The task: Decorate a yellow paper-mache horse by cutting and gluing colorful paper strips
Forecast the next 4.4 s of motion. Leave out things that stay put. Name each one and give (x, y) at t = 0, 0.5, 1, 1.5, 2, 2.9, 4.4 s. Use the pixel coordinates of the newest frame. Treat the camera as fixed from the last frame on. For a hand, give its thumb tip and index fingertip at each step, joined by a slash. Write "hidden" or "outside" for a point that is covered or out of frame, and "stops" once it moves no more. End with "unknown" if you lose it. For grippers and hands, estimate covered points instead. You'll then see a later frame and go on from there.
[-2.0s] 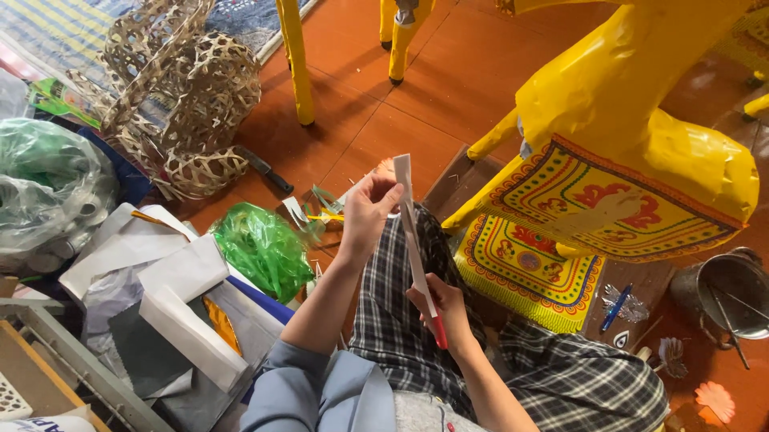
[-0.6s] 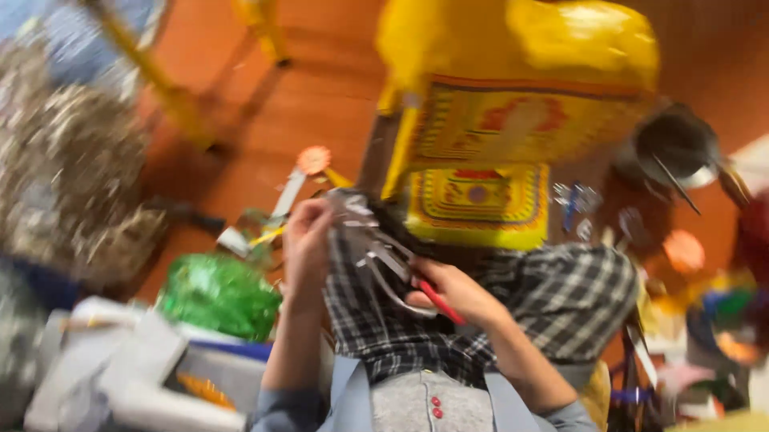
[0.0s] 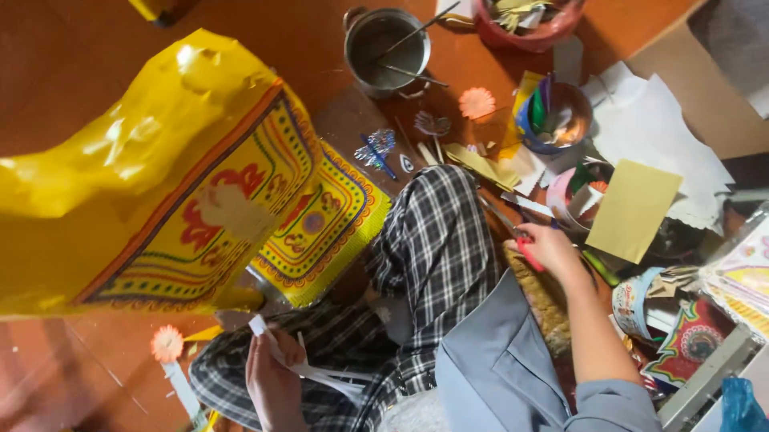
fringed white paper strip: (294, 364) (324, 313) (273, 353) (248, 394) (254, 383) outside hidden
bunch of fringed white paper strips: (315, 374) (337, 337) (287, 376) (232, 371) (267, 418) hidden hidden
left hand: (263, 333)/(279, 333) (323, 313)/(337, 304) (263, 343)/(288, 333) (206, 360)/(211, 351) (264, 414)/(273, 412) unknown
right hand: (506, 244)/(516, 230) (332, 300)/(330, 291) (264, 341)/(274, 338) (228, 399)/(224, 399) (248, 375)/(228, 377) outside (487, 185)/(489, 184)

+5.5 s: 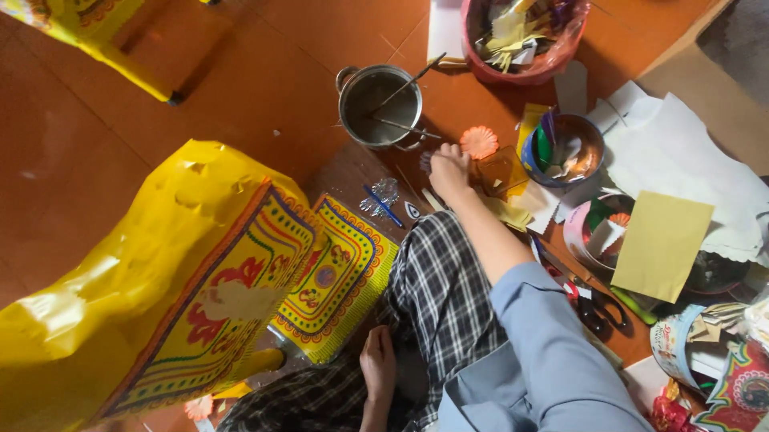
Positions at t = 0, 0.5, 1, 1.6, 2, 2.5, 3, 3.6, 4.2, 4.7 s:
stack of colorful wing-shaped paper cutouts: (431, 161) (349, 329) (422, 270) (569, 152) (582, 160) stops
colorful paper cutout with white back: hidden hidden hidden hidden (480, 220) (481, 223) (488, 234) (466, 239) (360, 324) (369, 263)
second paper cutout with white back: hidden hidden hidden hidden hidden hidden hidden (467, 236) (357, 321) (351, 331)
left hand: (384, 332)/(388, 329) (329, 328)/(352, 306) (372, 338)/(367, 340) (393, 332)/(401, 329) (397, 337)/(400, 333) (398, 338)/(402, 336) (398, 333)/(403, 331) (385, 345)/(388, 335) (368, 332)/(347, 308) (343, 315)/(351, 324)
right hand: (435, 173)/(435, 162) (361, 342)/(342, 322) (409, 278)/(402, 266) (585, 159)/(583, 149) (516, 196)/(516, 189) (490, 210)/(488, 222) (486, 221)/(484, 216) (475, 234)/(469, 237) (381, 321)/(363, 316) (374, 262)/(363, 253)

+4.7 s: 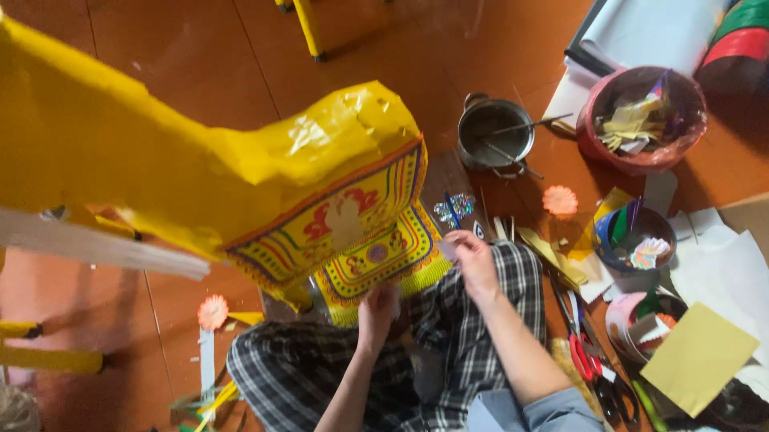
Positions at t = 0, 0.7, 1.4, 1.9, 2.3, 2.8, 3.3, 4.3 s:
colorful paper cutout with white back: (449, 248) (444, 221) (437, 184) (241, 338) (0, 315) outside outside hidden
second paper cutout with white back: (393, 305) (383, 281) (373, 254) hidden hidden hidden hidden hidden
left hand: (392, 289)/(395, 299) (404, 310)/(403, 292) (362, 293)/(362, 274) (239, 322)/(233, 329) (39, 332)/outside outside outside outside
right hand: (450, 251)/(445, 239) (481, 151)/(473, 152) (446, 183)/(439, 154) (273, 365)/(237, 298) (33, 276)/(22, 264) outside (8, 153)/outside (360, 268)/(367, 265)

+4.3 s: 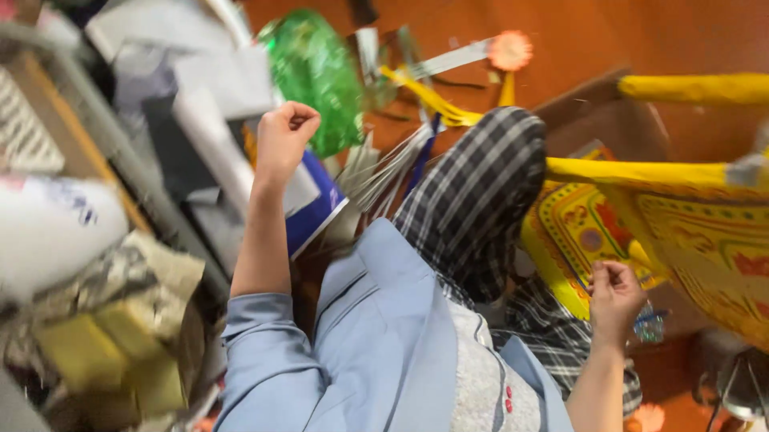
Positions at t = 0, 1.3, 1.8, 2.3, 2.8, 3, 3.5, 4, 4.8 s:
bundle of red paper strips with white backs: hidden hidden outside outside (218, 358) (358, 274) (501, 242) (488, 267) (483, 282)
left hand: (317, 120)/(318, 119) (157, 409)/(143, 397) outside outside (209, 370)/(189, 366) (338, 284)/(329, 239) (493, 212)/(503, 213) (497, 255)/(501, 258) (492, 289)/(491, 280)

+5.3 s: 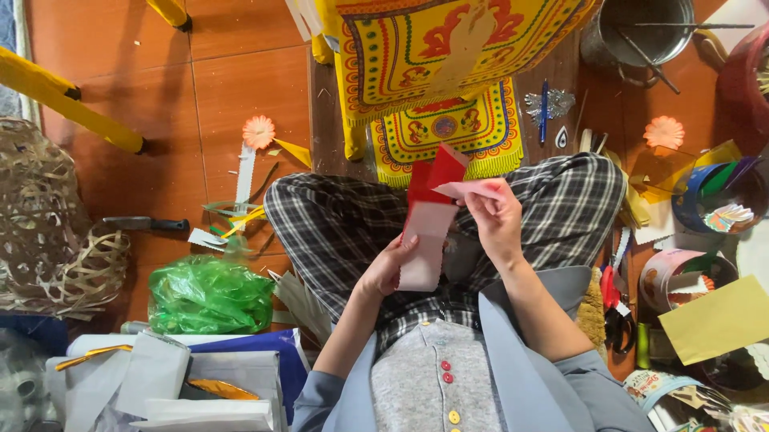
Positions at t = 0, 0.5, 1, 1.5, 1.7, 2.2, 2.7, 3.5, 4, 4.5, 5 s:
bundle of red paper strips with white backs: (427, 234) (443, 244) (421, 230) (425, 227) (425, 228) (443, 218) (432, 224) (432, 227) (505, 210) (516, 212) (498, 211)
left hand: (428, 231)/(423, 224) (432, 258)/(438, 250) (426, 235)/(433, 232) (432, 224)/(436, 223) (421, 228)/(422, 223) (413, 223)/(410, 202) (400, 210)/(423, 204) (423, 197)/(433, 192) (497, 189)/(505, 187) (506, 171)/(523, 195) (482, 185)/(486, 189)
right hand: (462, 191)/(464, 189) (563, 163)/(569, 167) (555, 170)/(560, 170) (474, 216)/(477, 187) (455, 225)/(456, 182) (443, 215)/(442, 228) (439, 227)/(434, 216) (468, 217)/(466, 211) (638, 263)/(629, 255) (486, 226)/(506, 218) (660, 241)/(666, 245)

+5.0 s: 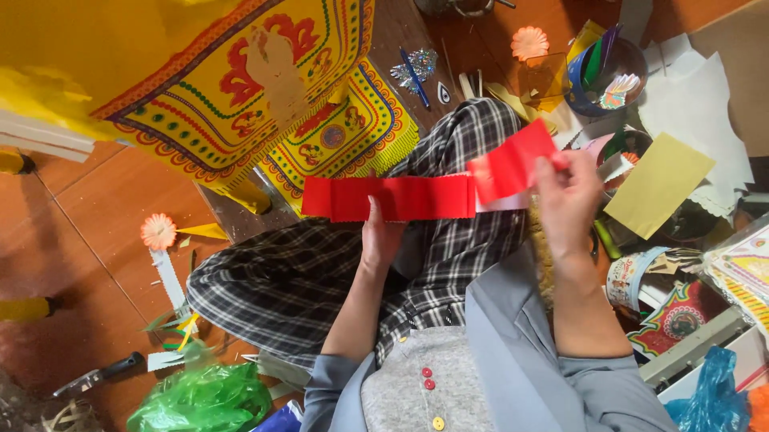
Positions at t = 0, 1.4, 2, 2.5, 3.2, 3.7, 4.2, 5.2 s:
bundle of red paper strips with white backs: (402, 198) (401, 197) (406, 195) (404, 193) (403, 194) (410, 194) (408, 194) (494, 184)
red paper strip: hidden hidden (423, 198) (510, 115) (600, 140) stops
red paper strip: hidden hidden hidden hidden (422, 195) (501, 98) (618, 121) (618, 121)
left hand: (372, 184)/(384, 181) (364, 181)/(385, 175) (374, 188)/(384, 184) (381, 189)/(387, 178) (380, 192)/(384, 181) (390, 201)/(386, 191) (385, 203)/(383, 192) (465, 202)/(469, 158)
right hand: (543, 159)/(549, 161) (456, 198)/(479, 191) (476, 178)/(476, 174) (576, 129)/(569, 143) (456, 182)/(450, 155) (563, 108)/(560, 116) (483, 237)/(461, 232) (451, 246)/(448, 238)

